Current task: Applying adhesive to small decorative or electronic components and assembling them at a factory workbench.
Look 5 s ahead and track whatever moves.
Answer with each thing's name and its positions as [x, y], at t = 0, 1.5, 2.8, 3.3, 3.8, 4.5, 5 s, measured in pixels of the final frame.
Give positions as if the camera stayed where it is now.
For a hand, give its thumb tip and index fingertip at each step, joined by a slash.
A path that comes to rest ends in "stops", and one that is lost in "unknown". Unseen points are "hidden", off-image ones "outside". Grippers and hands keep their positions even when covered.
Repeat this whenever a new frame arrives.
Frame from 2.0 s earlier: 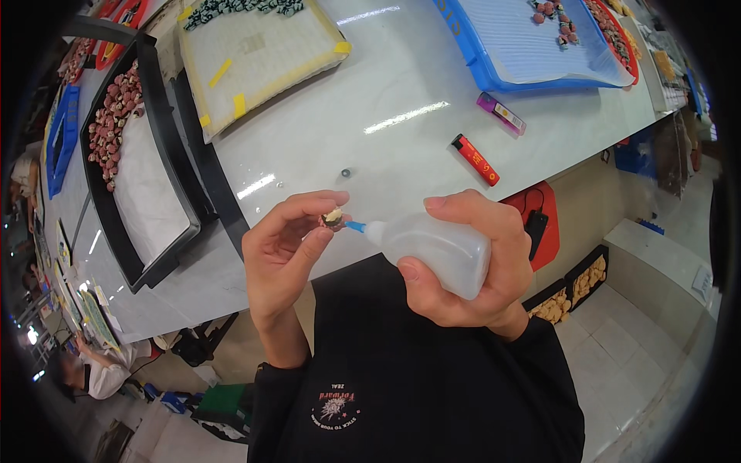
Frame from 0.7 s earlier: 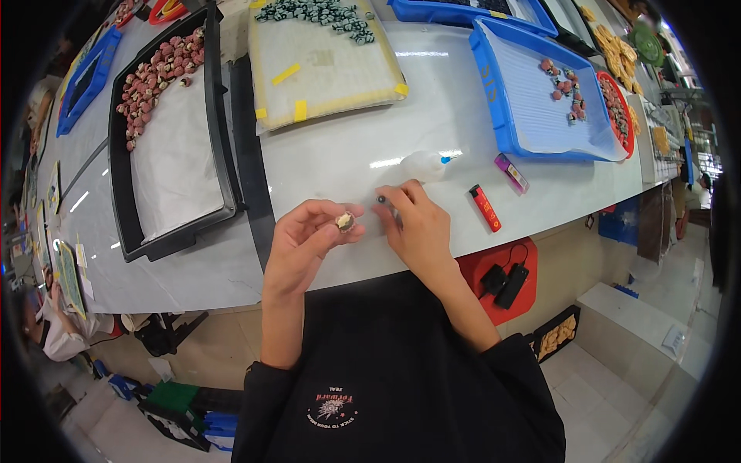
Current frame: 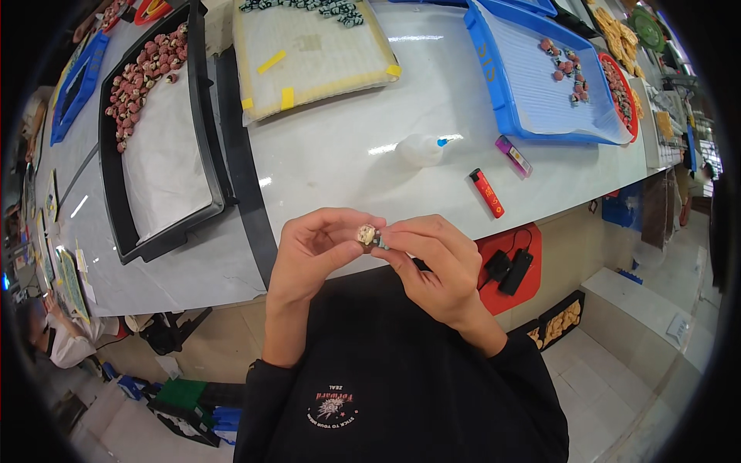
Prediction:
translucent glue bottle with blue nozzle: [420, 150] [420, 150] [492, 210] [488, 214] [473, 211] [423, 259] [413, 263]
pink and cream figurine head: [367, 236] [568, 102] hidden hidden hidden hidden hidden
small teal figurine body: [381, 242] [585, 108] hidden hidden hidden hidden hidden
left hand: [358, 247]/[363, 216] [220, 201]/[231, 179] [270, 9]/[263, 3] [295, 83]/[279, 71] [337, 235]/[338, 221] [332, 239]/[340, 207] [340, 252]/[342, 224]
right hand: [382, 247]/[390, 233] [547, 161]/[532, 146] [463, 199]/[481, 198] [453, 204]/[478, 192] [461, 209]/[481, 194] [425, 279]/[432, 236] [415, 281]/[422, 237]

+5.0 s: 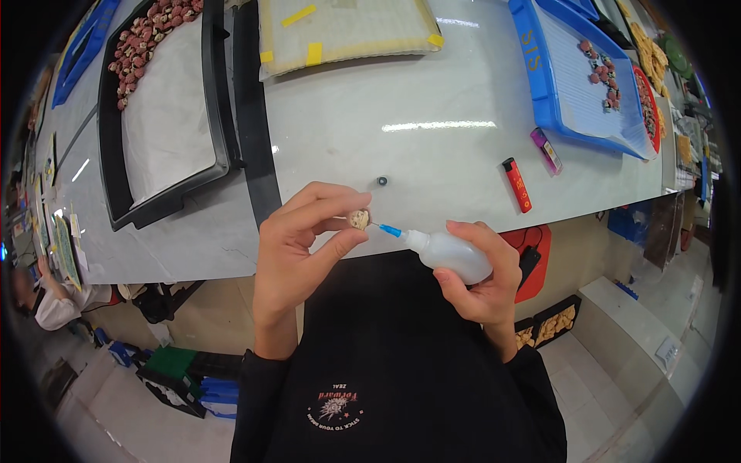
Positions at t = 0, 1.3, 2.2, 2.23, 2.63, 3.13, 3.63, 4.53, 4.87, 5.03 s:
translucent glue bottle with blue nozzle: [452, 255] [494, 275] [438, 145] stops
pink and cream figurine head: [359, 219] [368, 223] [327, 183] [326, 186] [343, 198] [369, 221] [384, 236] [393, 225] [395, 217] [401, 218]
small teal figurine body: [382, 181] [382, 181] [382, 181] [382, 181] [380, 210] [390, 224] [402, 240] [415, 244] [420, 240] hidden
left hand: [361, 232]/[367, 200] [365, 234]/[375, 198] [322, 193]/[326, 165] [323, 194]/[327, 165] [340, 207]/[346, 179] [368, 236]/[373, 203] [384, 252]/[388, 220] [392, 237]/[395, 216] [389, 228]/[397, 210] [396, 228]/[404, 209]
right hand: [441, 273]/[456, 225] [456, 279]/[513, 236] [410, 197]/[423, 174] [397, 194]/[406, 173] [390, 216]/[389, 199] [401, 234]/[399, 221] [413, 243]/[420, 243] [425, 246]/[426, 243] [427, 244]/[426, 239] [426, 238]/[427, 230]

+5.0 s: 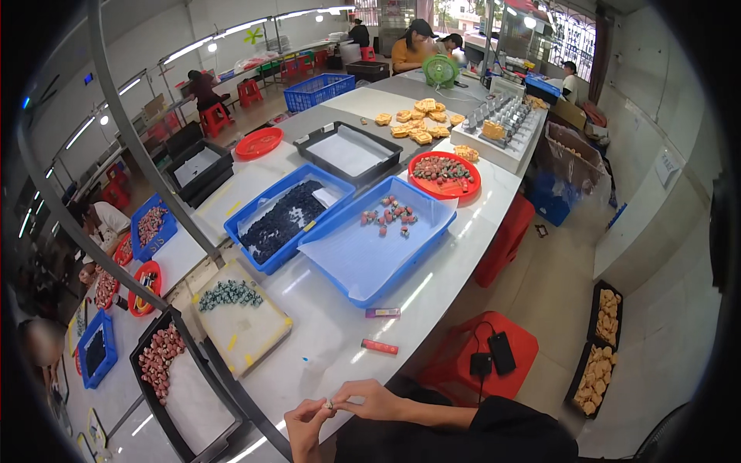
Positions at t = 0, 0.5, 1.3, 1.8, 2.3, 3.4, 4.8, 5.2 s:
translucent glue bottle with blue nozzle: [310, 373] [310, 373] [310, 373] [319, 367] [338, 366] [357, 362] [354, 380] [343, 394]
pink and cream figurine head: hidden hidden hidden [177, 343] hidden hidden [277, 415] [288, 409]
left hand: [329, 411]/[326, 401] [284, 419]/[284, 408] [187, 350]/[176, 347] [178, 346]/[175, 335] [248, 308]/[243, 299] [301, 396]/[296, 388] [282, 421]/[279, 406] [291, 411]/[289, 399]
right hand: [338, 406]/[337, 402] [382, 313]/[375, 312] [391, 350]/[393, 358] [327, 375]/[328, 359] [337, 372]/[338, 357] [351, 373]/[353, 355] [365, 396]/[363, 373] [357, 411]/[350, 388]

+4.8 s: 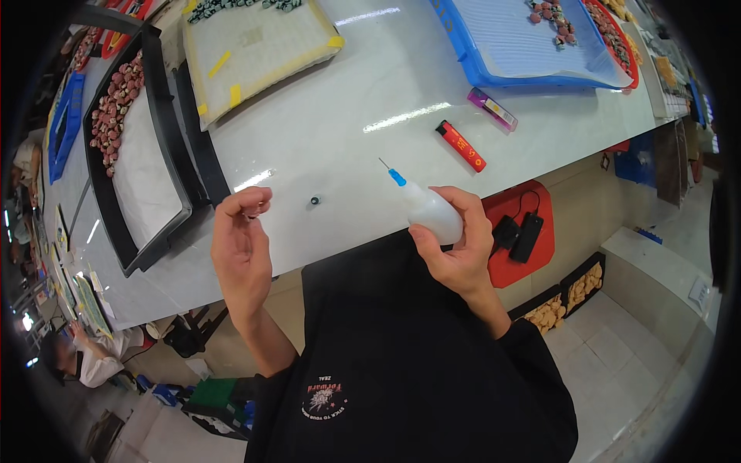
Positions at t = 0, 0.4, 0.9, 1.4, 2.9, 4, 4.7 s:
translucent glue bottle with blue nozzle: [432, 213] [406, 237] [394, 241] [425, 255] [384, 137] [363, 136] [363, 136]
pink and cream figurine head: [250, 213] [275, 214] [301, 213] [327, 227] [254, 233] [281, 243] [313, 244]
small teal figurine body: [314, 201] [314, 201] [314, 201] [314, 201] [314, 201] [309, 247] [329, 250]
left hand: [256, 224]/[259, 196] [278, 220]/[282, 193] [297, 221]/[302, 188] [323, 233]/[334, 203] [247, 244]/[252, 207] [276, 257]/[278, 226] [307, 256]/[317, 227]
right hand: [415, 230]/[434, 192] [393, 255]/[406, 213] [381, 260]/[388, 217] [407, 267]/[424, 216] [379, 155]/[393, 121] [314, 248]/[303, 232] [336, 254]/[337, 243]

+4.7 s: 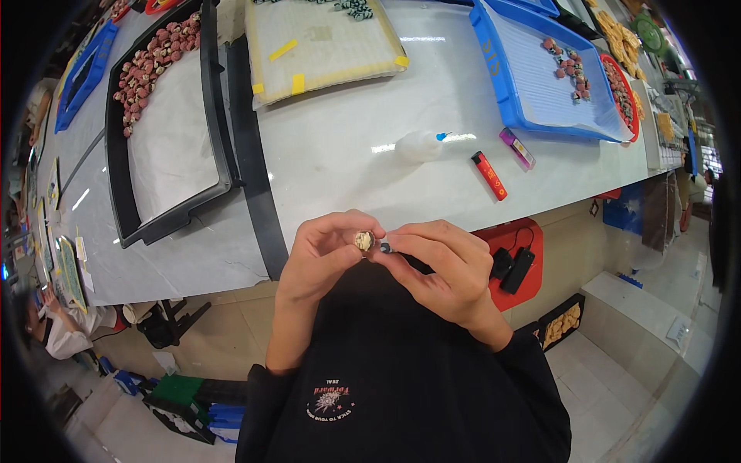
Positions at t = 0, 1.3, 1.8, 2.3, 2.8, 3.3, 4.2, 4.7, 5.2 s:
pink and cream figurine head: [364, 241] [383, 261] [396, 277] [391, 245] [391, 237] [400, 232] [536, 53] stops
small teal figurine body: [386, 247] [412, 261] [428, 276] [442, 263] [444, 266] [442, 259] hidden hidden hidden
left hand: [355, 252]/[370, 225] [391, 277]/[401, 242] [408, 294]/[417, 255] [424, 263]/[427, 237] [432, 246]/[431, 211] [420, 237]/[425, 210] [183, 100]/[168, 85] [193, 58]/[177, 57] [221, 23]/[233, 11]
right hand: [386, 253]/[397, 240] [411, 272]/[428, 261] [427, 284]/[444, 277] [438, 281]/[456, 271] [429, 281]/[440, 244] [420, 269]/[427, 240] [487, 199]/[504, 228] [469, 201]/[489, 230] [415, 158]/[440, 136]

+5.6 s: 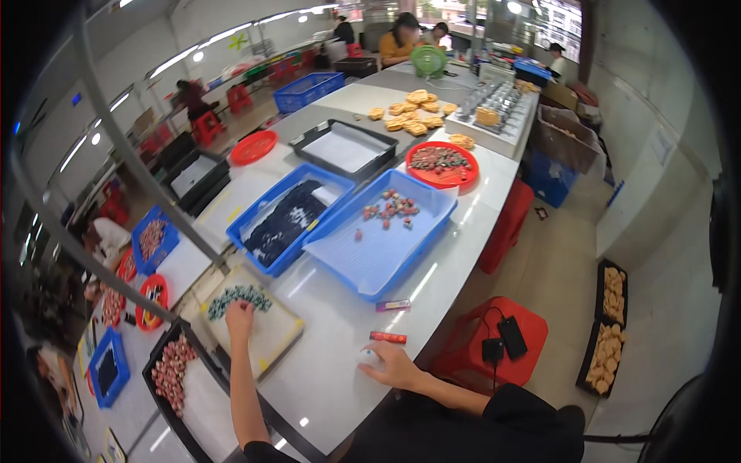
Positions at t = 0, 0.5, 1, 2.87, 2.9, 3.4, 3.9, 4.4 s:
translucent glue bottle with blue nozzle: [370, 358] [378, 354] [381, 359] [379, 382] [380, 383] [375, 385] [346, 371] [341, 380]
left hand: [252, 307]/[248, 305] [253, 316]/[252, 311] [339, 392]/[337, 381] [324, 401]/[322, 389] [324, 401]/[322, 389] [333, 401]/[330, 389] [334, 404]/[330, 393] [331, 409]/[327, 399]
right hand: [361, 368]/[366, 351] [366, 365]/[372, 348] [373, 370]/[377, 354] [392, 394]/[385, 372] [392, 394]/[385, 372] [387, 395]/[379, 374] [347, 384]/[340, 356] [342, 392]/[336, 367]

